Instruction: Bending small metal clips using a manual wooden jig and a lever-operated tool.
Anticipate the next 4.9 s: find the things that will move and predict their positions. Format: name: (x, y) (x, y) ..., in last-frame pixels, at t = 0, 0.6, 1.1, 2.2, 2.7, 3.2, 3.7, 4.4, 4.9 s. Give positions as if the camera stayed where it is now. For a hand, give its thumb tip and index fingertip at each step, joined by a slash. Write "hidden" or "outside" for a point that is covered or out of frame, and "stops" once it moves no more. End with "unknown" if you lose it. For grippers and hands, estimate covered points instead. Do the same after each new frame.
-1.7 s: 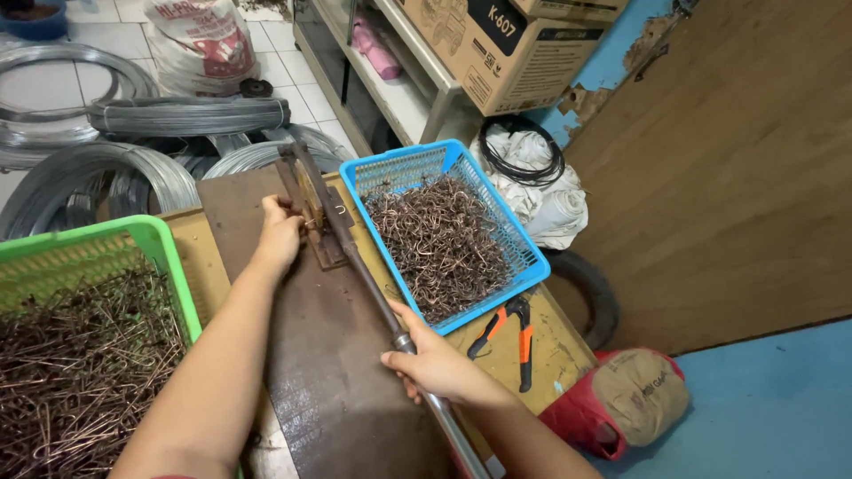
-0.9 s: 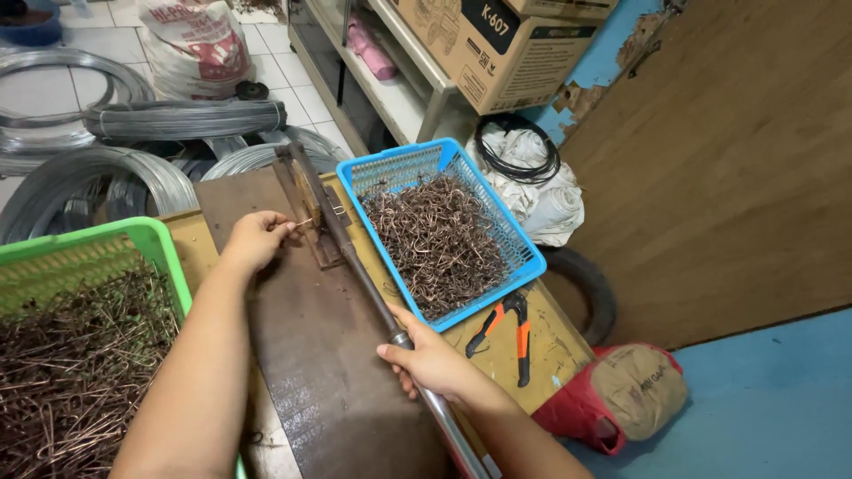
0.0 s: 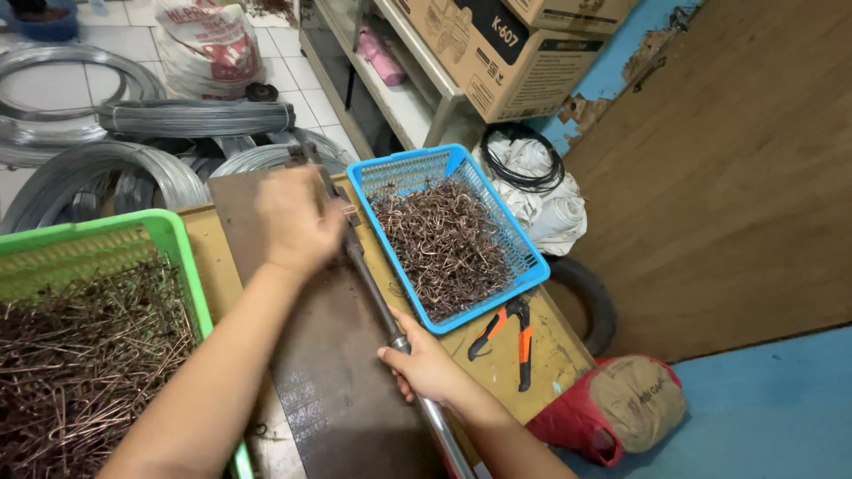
small copper wire clip: (341, 213) (341, 213) (341, 213) (341, 213) (341, 213) (322, 218) stops
left hand: (342, 205)/(318, 173) (438, 302)/(443, 258) (434, 307)/(440, 266) (437, 311)/(441, 264) (310, 209)/(281, 189) (315, 218)/(311, 221) stops
right hand: (380, 352)/(388, 307) (371, 354)/(387, 329) (385, 349)/(385, 343) (389, 347)/(384, 344) (387, 348)/(384, 339) (379, 349)/(391, 318) (376, 355)/(391, 318) (380, 352)/(403, 307) (381, 354)/(401, 303)

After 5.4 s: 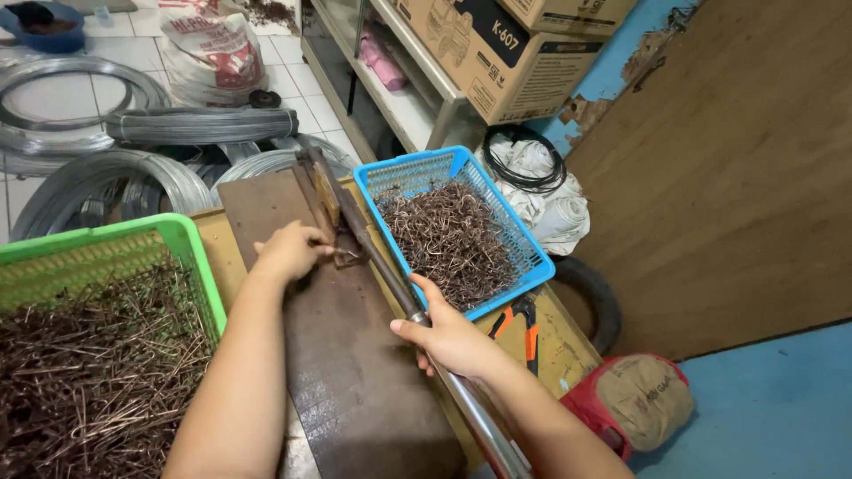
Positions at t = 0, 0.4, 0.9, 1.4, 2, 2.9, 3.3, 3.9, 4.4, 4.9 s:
long metal lever handle: (415, 314) (409, 330) (404, 334) (408, 334) (408, 332) (409, 336) (409, 334) (409, 336) (413, 328) (415, 321)
small copper wire clip: (343, 251) (295, 250) (326, 233) hidden hidden hidden hidden hidden hidden hidden
small copper wire clip: hidden hidden hidden hidden hidden hidden hidden (209, 289) (296, 231) (306, 222)
left hand: (327, 248)/(329, 246) (281, 243)/(278, 245) (314, 230)/(311, 234) (272, 214)/(285, 212) (183, 338)/(159, 293) (190, 349)/(171, 327) (155, 345)/(180, 344) (206, 289)/(205, 270) (289, 243)/(287, 242) (295, 231)/(295, 227)
right hand: (399, 328)/(413, 279) (399, 346)/(411, 303) (393, 345)/(402, 308) (396, 342)/(404, 304) (396, 344)/(396, 294) (394, 346)/(398, 295) (394, 347)/(398, 294) (395, 346)/(396, 295) (403, 355)/(401, 293) (404, 338)/(401, 282)

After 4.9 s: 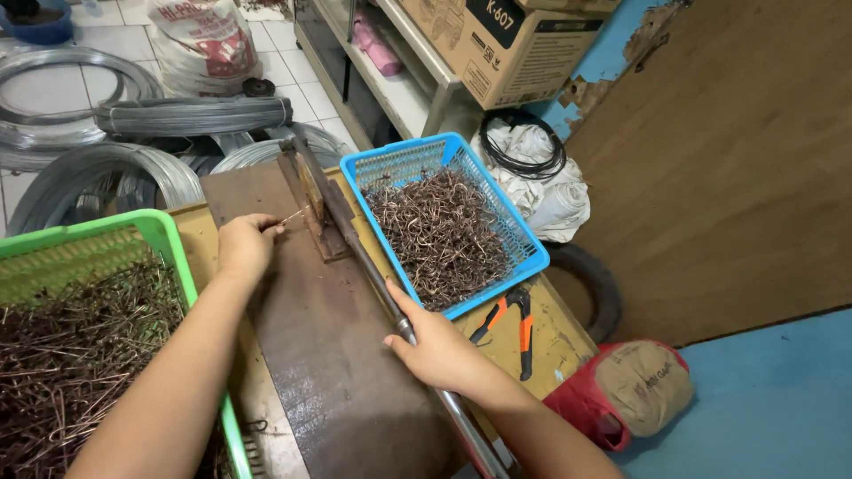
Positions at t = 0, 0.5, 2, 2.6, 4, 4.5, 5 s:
small copper wire clip: (292, 217) (307, 220) stops
left hand: (281, 226)/(281, 221) (302, 224)/(304, 219) (299, 205)/(283, 186) (432, 311)/(457, 252) (442, 306)/(457, 261) (440, 301)/(447, 248) (304, 213)/(300, 221)
right hand: (388, 338)/(386, 279) (388, 337)/(386, 279) (377, 345)/(380, 289) (367, 351)/(389, 323) (390, 345)/(388, 331) (389, 342)/(384, 317) (382, 348)/(378, 291)

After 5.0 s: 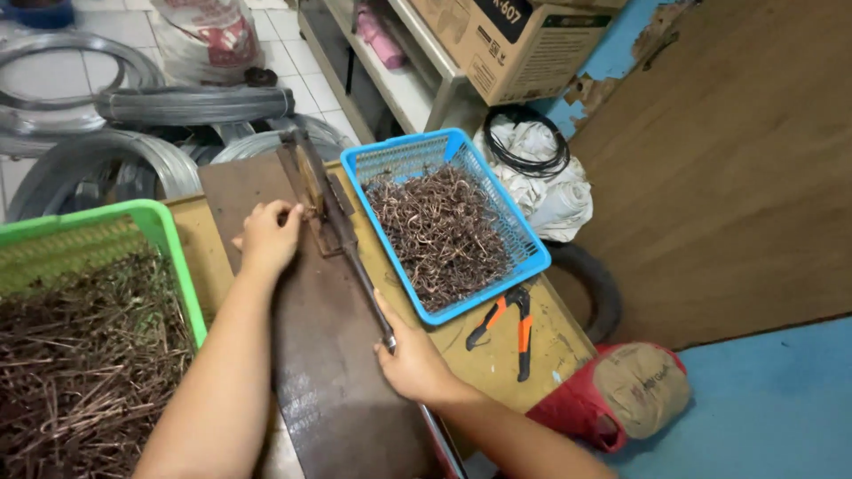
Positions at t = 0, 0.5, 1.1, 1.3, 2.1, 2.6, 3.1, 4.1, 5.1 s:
small copper wire clip: (310, 212) (306, 213) (306, 212) (307, 211) (301, 252) (344, 186) hidden hidden hidden
left hand: (300, 206)/(296, 214) (294, 209)/(294, 220) (294, 209)/(298, 218) (297, 204)/(299, 217) (288, 250)/(283, 256) (315, 192)/(324, 187) (243, 232)/(256, 215) (187, 356)/(177, 338) (150, 338)/(156, 328)
right hand: (377, 345)/(375, 288) (382, 337)/(377, 274) (379, 348)/(373, 287) (374, 349)/(394, 285) (388, 346)/(400, 276) (383, 346)/(395, 294) (383, 343)/(388, 283) (379, 346)/(377, 290) (381, 345)/(379, 291)

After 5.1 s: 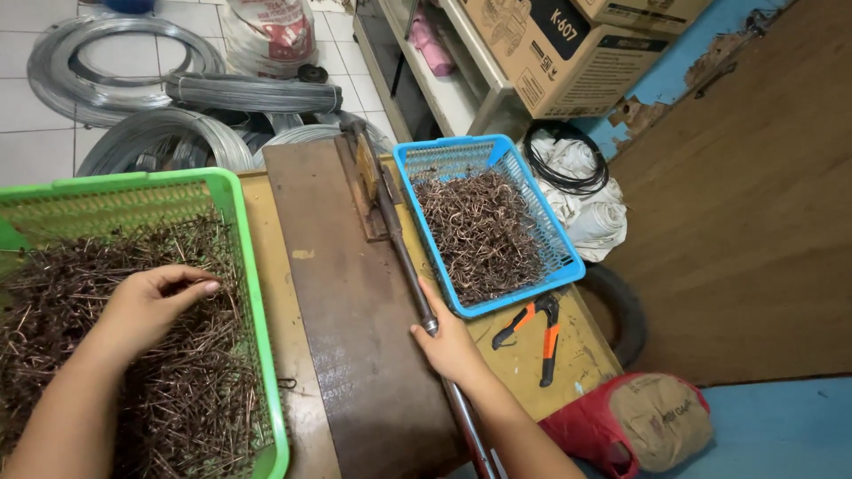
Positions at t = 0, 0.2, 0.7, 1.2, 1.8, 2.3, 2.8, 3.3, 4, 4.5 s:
long metal lever handle: (426, 317) (425, 315) (425, 314) (433, 315) (445, 292) (444, 294) (435, 301) (434, 305) (427, 304) (426, 304)
small copper wire clip: (221, 283) (196, 258) (180, 248) (297, 215) (351, 194) (358, 189) (361, 194) (368, 198) (367, 196) (368, 190)
left hand: (213, 289)/(217, 281) (186, 258)/(207, 249) (182, 266)/(184, 242) (281, 229)/(281, 220) (336, 200)/(338, 198) (349, 185)/(347, 181) (350, 191)/(346, 176) (353, 199)/(353, 196) (355, 196)/(355, 192) (458, 293)/(488, 240)
right hand: (415, 328)/(419, 277) (415, 326)/(419, 275) (407, 327)/(420, 272) (417, 330)/(419, 267) (431, 307)/(430, 251) (431, 312)/(427, 256) (420, 316)/(424, 256) (418, 318)/(425, 269) (411, 315)/(417, 266) (411, 314)/(418, 309)

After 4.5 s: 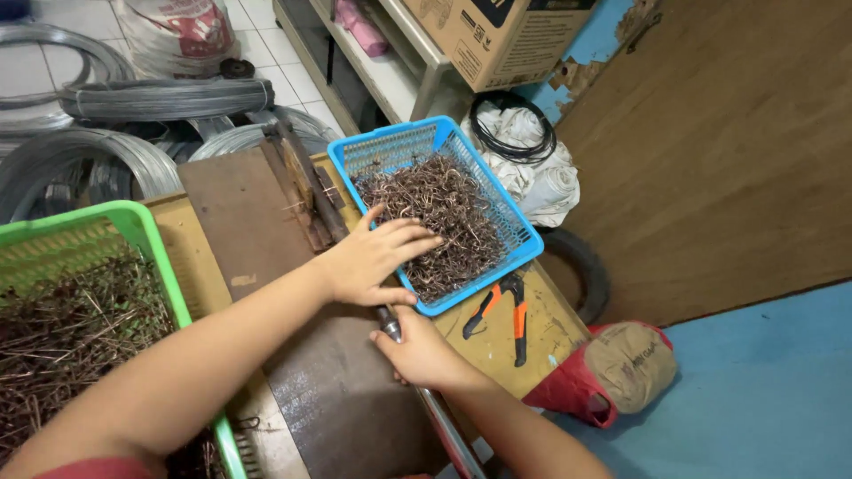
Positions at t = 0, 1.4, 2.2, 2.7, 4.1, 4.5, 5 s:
long metal lever handle: (387, 319) (380, 318) (383, 322) (384, 324) (410, 307) (382, 325) (385, 322)
small copper wire clip: (304, 204) (304, 204) (304, 204) (304, 204) (304, 230) (240, 248) hidden
left hand: (419, 304)/(443, 240) (422, 297)/(438, 254) (416, 296)/(435, 255) (375, 234)/(372, 214) (290, 226)/(291, 229) (228, 241)/(219, 248) (286, 180)/(319, 163)
right hand: (373, 331)/(380, 323) (385, 336)/(372, 334) (379, 334)/(376, 333) (375, 334)/(384, 301) (375, 312)/(359, 246) (379, 349)/(368, 285) (380, 340)/(369, 283)

